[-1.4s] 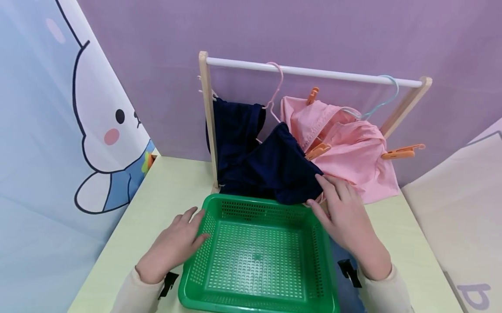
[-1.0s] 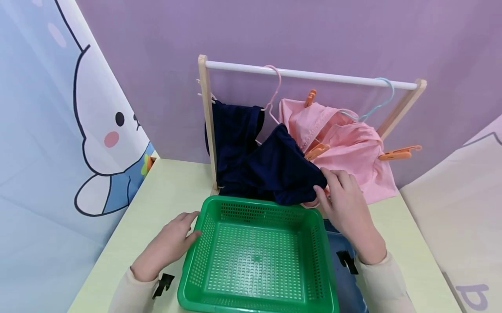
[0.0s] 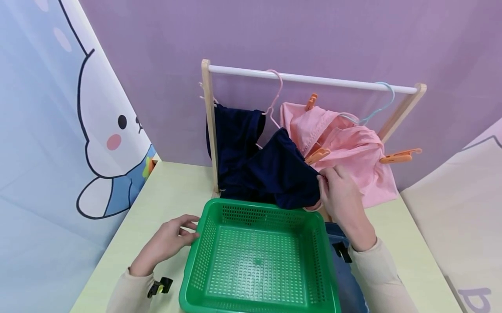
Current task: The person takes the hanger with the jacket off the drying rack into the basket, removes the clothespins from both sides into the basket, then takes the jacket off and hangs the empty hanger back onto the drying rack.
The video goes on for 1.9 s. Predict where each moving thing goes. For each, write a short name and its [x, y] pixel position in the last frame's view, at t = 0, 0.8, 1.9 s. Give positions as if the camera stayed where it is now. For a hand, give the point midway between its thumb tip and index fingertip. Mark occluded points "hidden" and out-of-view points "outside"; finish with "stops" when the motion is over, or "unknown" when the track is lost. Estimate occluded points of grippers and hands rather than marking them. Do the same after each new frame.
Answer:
navy blue hooded jacket: [260, 166] [263, 164] [278, 171]
pink wire hanger: [269, 117] [273, 115] [306, 138]
orange clothespin: [318, 156] [325, 153] [363, 179]
pale pink clothespin: [214, 100] [215, 99] [230, 105]
left hand: [197, 227] [197, 227] [196, 199]
right hand: [318, 177] [327, 173] [364, 196]

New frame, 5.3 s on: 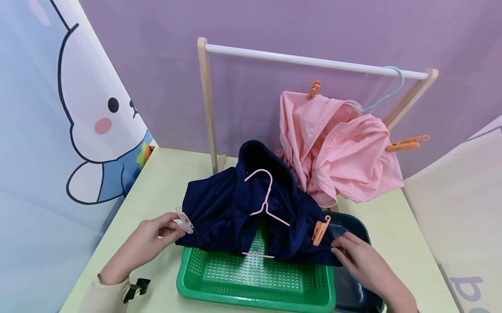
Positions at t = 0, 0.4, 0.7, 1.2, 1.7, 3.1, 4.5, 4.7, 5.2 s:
orange clothespin: [321, 231] [321, 230] [321, 230] [322, 229] [323, 231] [346, 227] hidden hidden hidden
right hand: [329, 252] [330, 251] [329, 238] [324, 225] [324, 228] [347, 226] [337, 226] [320, 221] [257, 224]

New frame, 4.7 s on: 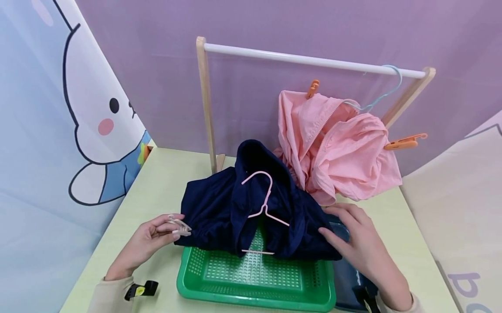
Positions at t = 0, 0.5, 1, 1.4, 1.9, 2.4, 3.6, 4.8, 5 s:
pale pink clothespin: [180, 226] [181, 225] [180, 226] [177, 226] [174, 225] [170, 227] [244, 224] [350, 232] [351, 234]
right hand: [319, 220] [257, 224] [193, 232] [173, 230] [169, 227] [170, 230] [244, 229] [350, 233] [351, 236]

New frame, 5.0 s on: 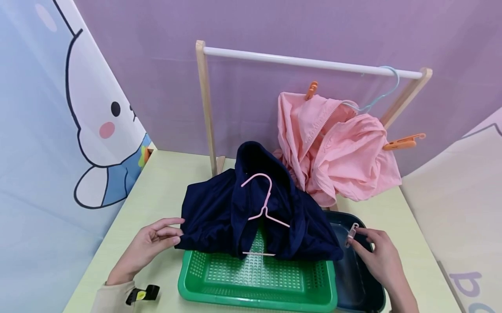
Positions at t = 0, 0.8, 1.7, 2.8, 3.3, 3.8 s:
pale pink clothespin: [351, 234] [342, 245] hidden hidden hidden hidden
right hand: [352, 236] [356, 235] [308, 239] [309, 235] stops

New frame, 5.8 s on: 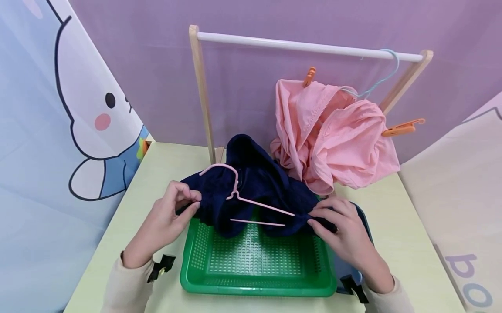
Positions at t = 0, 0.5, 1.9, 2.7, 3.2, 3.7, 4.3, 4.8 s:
pink wire hanger: [236, 201] [224, 197] [220, 197] [270, 211] [295, 212] [325, 214] [345, 218] [350, 208]
left hand: [190, 203] [182, 201] [179, 202] [223, 209] [248, 212] [257, 215] [252, 217] [206, 223]
right hand: [308, 220] [329, 223] [327, 222] [294, 212] [299, 214] [328, 216] [356, 218] [360, 207]

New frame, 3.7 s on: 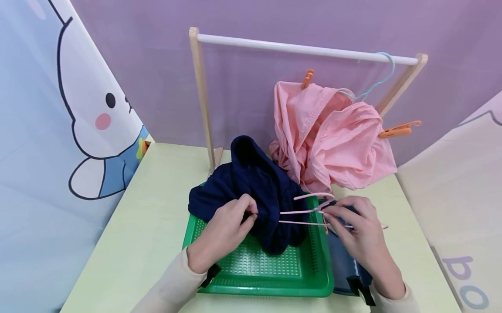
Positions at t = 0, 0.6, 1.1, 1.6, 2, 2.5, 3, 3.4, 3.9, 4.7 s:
navy blue hooded jacket: [252, 190] [252, 193] [248, 200] stops
pink wire hanger: [322, 213] [341, 218] [346, 207] [329, 175] [312, 145] [288, 109] [270, 88] [260, 90] [253, 94] [248, 93]
left hand: [255, 214] [250, 216] [205, 222] [187, 240] stops
right hand: [324, 215] [352, 217] [356, 206] [336, 174] [320, 142] [295, 103] [275, 85] [267, 86] [258, 94] [254, 109]

